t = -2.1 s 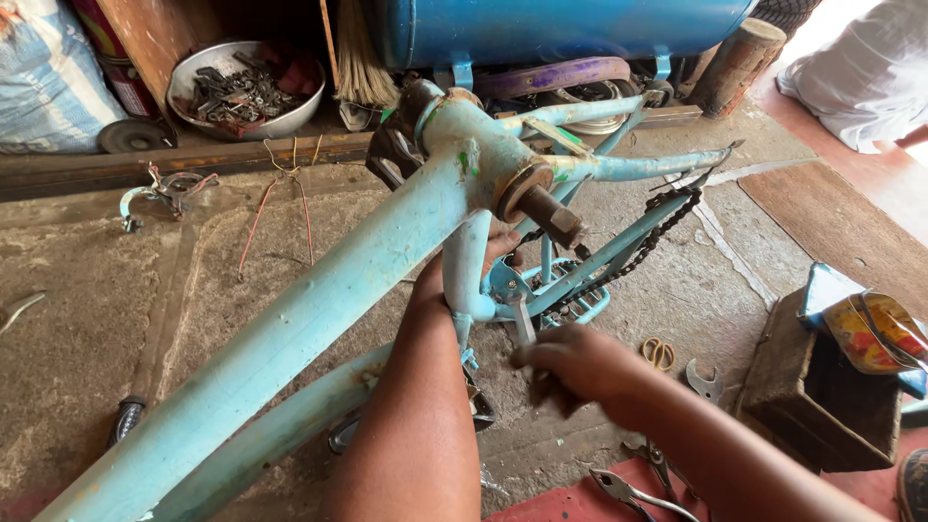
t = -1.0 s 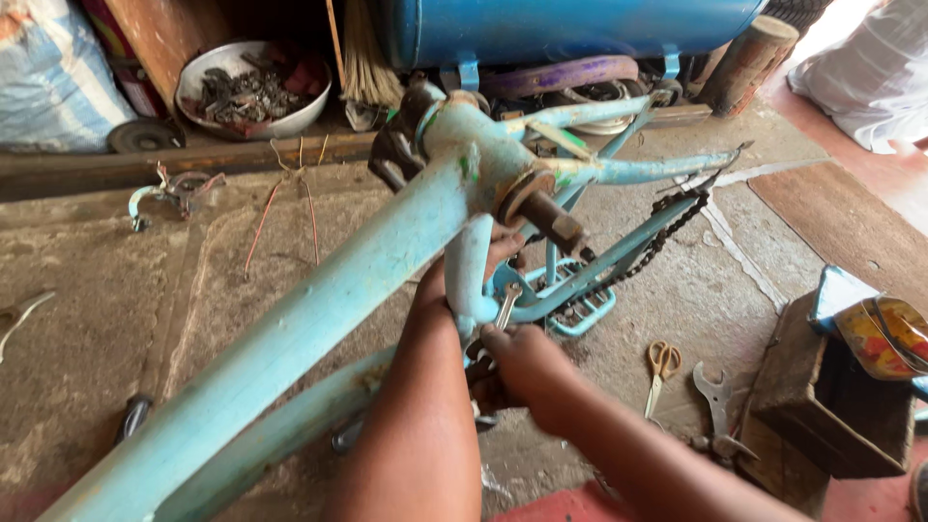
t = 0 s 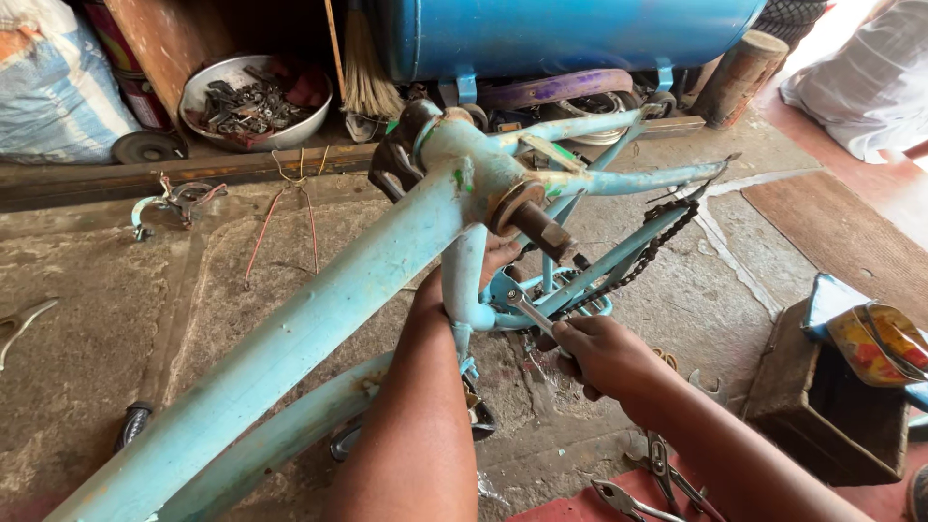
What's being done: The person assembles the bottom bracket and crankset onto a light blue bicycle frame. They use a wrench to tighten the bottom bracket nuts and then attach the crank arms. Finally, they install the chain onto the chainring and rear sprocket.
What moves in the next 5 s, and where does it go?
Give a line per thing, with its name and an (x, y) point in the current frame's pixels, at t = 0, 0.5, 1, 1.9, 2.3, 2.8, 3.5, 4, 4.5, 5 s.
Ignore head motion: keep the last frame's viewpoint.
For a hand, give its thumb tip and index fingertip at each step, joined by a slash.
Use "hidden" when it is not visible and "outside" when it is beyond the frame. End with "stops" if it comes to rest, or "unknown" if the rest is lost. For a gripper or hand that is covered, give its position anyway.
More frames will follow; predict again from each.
small silver wrench: (535, 316) (519, 321) (524, 329) (514, 322) (526, 323) (510, 328) (533, 317) (534, 317) (522, 320) (506, 326)
left hand: (518, 243)/(513, 245) (521, 240)/(526, 239) (520, 233)/(527, 239) (521, 242)/(523, 255) (525, 250)/(526, 257) (521, 253)/(516, 271) (520, 253)/(517, 251) (524, 250)/(527, 251) (520, 250)/(519, 256) (523, 248)/(526, 247)
right hand: (552, 328)/(540, 354) (523, 340)/(507, 359) (520, 351)/(510, 380) (505, 342)/(492, 365) (528, 345)/(518, 361) (505, 347)/(485, 372) (548, 338)/(540, 368) (542, 326)/(543, 354) (529, 333)/(516, 363) (496, 341)/(482, 367)

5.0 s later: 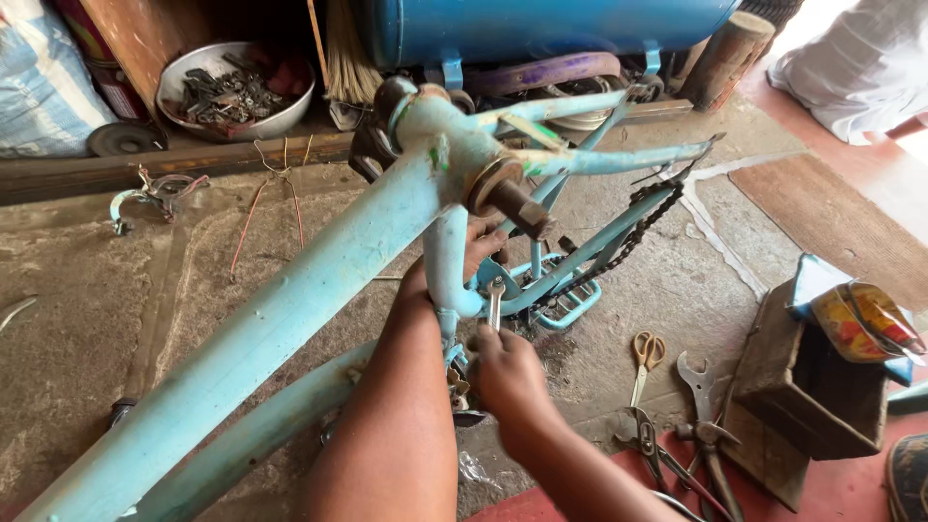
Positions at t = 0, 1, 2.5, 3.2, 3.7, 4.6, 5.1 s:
small silver wrench: (494, 312) (581, 272) (556, 318) (580, 275) (555, 289) (559, 307) (558, 311)
light blue bicycle frame with orange fork: (420, 194) (408, 221) (336, 256) (341, 253) (344, 253) (355, 247) (358, 248)
left hand: (511, 233)/(514, 232) (421, 316)/(393, 308) (562, 239)/(488, 195) (562, 240)/(490, 195) (563, 240)/(494, 192) (545, 286)/(499, 194) (551, 282)/(503, 191)
right hand: (485, 327)/(471, 353) (596, 272)/(592, 272) (574, 321)/(561, 331) (590, 283)/(580, 276) (556, 297)/(547, 297) (571, 303)/(564, 307) (568, 313)/(562, 311)

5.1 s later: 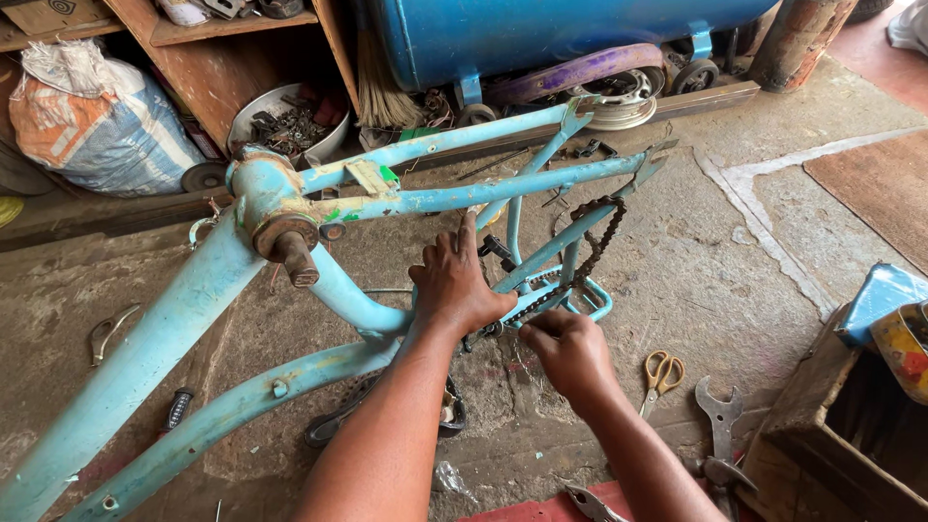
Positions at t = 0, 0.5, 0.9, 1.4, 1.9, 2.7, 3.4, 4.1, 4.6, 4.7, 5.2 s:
small silver wrench: (519, 328) (483, 348) (521, 333) (504, 344) (503, 346) (516, 337) (514, 344) (517, 334) (523, 328) (524, 326) (512, 321)
right hand: (526, 330)/(527, 327) (469, 364)/(465, 364) (539, 338)/(534, 329) (504, 358)/(506, 357) (510, 319)/(501, 338) (506, 323)/(504, 326) (507, 317)/(503, 327) (507, 319)/(502, 328) (506, 323)/(502, 321) (506, 324)/(504, 320) (509, 316)/(497, 333)

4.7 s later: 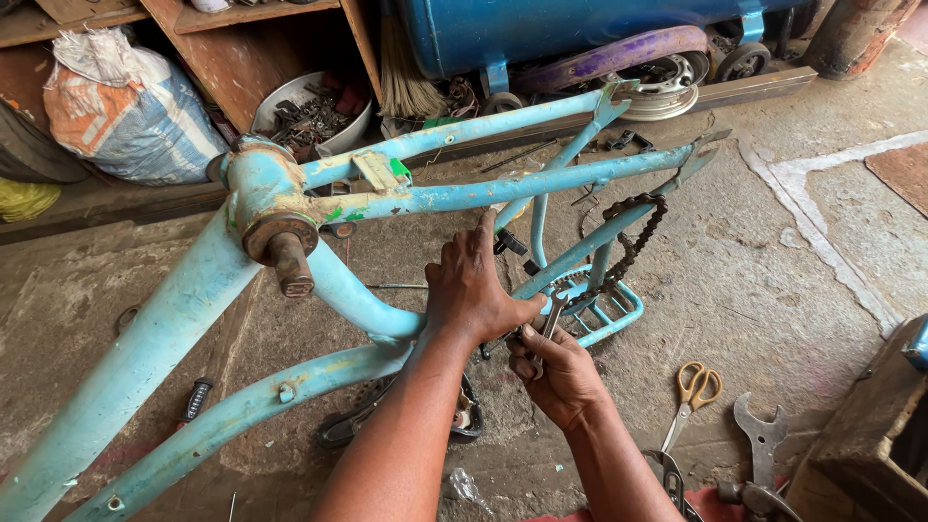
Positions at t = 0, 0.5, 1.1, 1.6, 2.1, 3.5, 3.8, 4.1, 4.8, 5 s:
small silver wrench: (548, 332) (535, 326) (516, 346) (522, 344) (528, 342) (359, 218) (226, 255) (303, 252) (463, 219) (439, 222)
light blue bicycle frame with orange fork: (320, 271) (325, 270) (328, 270) (340, 270) (345, 274) (302, 308) (280, 296) (245, 300) (340, 272) (360, 259)
left hand: (536, 303)/(486, 209) (536, 302)/(483, 208) (537, 301)/(483, 204) (540, 298)/(484, 205) (552, 270)/(489, 206) (61, 417)/(47, 370) outside outside (284, 399)/(290, 375) (359, 497)/(350, 449)
right hand: (529, 329)/(526, 325) (532, 320)/(519, 338) (512, 358)/(515, 350) (548, 322)/(545, 323) (529, 356)/(529, 346) (321, 205)/(309, 266) (192, 252)/(192, 306) (265, 252)/(274, 291) (416, 233)/(456, 226) (390, 211)/(463, 140)

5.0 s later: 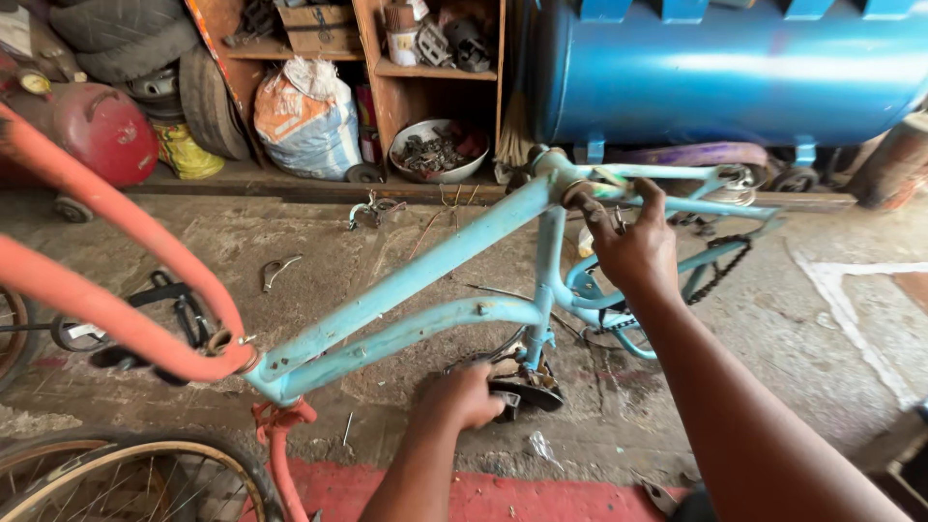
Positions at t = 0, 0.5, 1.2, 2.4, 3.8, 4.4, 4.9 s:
light blue bicycle frame with orange fork: (550, 239) (547, 244) (541, 239) (558, 276) (546, 239) (554, 266) (551, 262)
chainring with crank arm and pedal: hidden hidden hidden (621, 150) (663, 191) (606, 201) (589, 195)
left hand: (497, 405)/(486, 378) (501, 438)/(497, 405) (459, 426)/(463, 404) (662, 139)/(636, 12) (525, 147)/(516, 158) (560, 239)/(526, 184) (528, 226)/(519, 216)
right hand: (595, 210)/(644, 180) (599, 212)/(624, 186) (585, 209)/(616, 172) (575, 221)/(587, 207) (631, 212)/(647, 223) (581, 224)/(607, 225) (575, 221)/(595, 203)

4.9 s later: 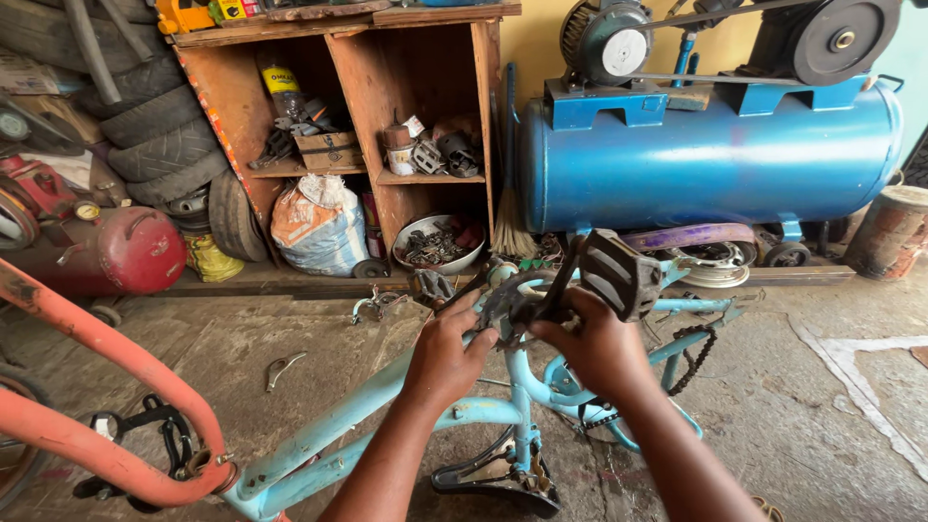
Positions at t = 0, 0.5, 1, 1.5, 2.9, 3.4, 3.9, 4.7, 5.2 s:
small silver wrench: hidden hidden hidden hidden (684, 326) (660, 295) (623, 324) (634, 325) (634, 328)
light blue bicycle frame with orange fork: (518, 370) (518, 370) (518, 370) (518, 370) (530, 368) (504, 365) (479, 366) (481, 373) (476, 376)
chainring with crank arm and pedal: (548, 303) (546, 305) (545, 302) (554, 313) (517, 326) stops
metal cutting pliers: hidden hidden hidden hidden outside outside outside (643, 353) (647, 356)
left hand: (493, 334)/(487, 323) (467, 307)/(473, 323) (482, 303)/(481, 297) (476, 301)/(476, 303) (707, 330)/(680, 339) (664, 302)/(644, 310) (650, 305)/(638, 316) (661, 305)/(643, 311) (661, 306)/(643, 320)
right hand: (534, 330)/(555, 310) (548, 328)/(559, 312) (547, 328)/(558, 312) (563, 337)/(561, 341) (750, 430)/(745, 433) outside outside (593, 383)/(597, 354) (589, 382)/(593, 380)

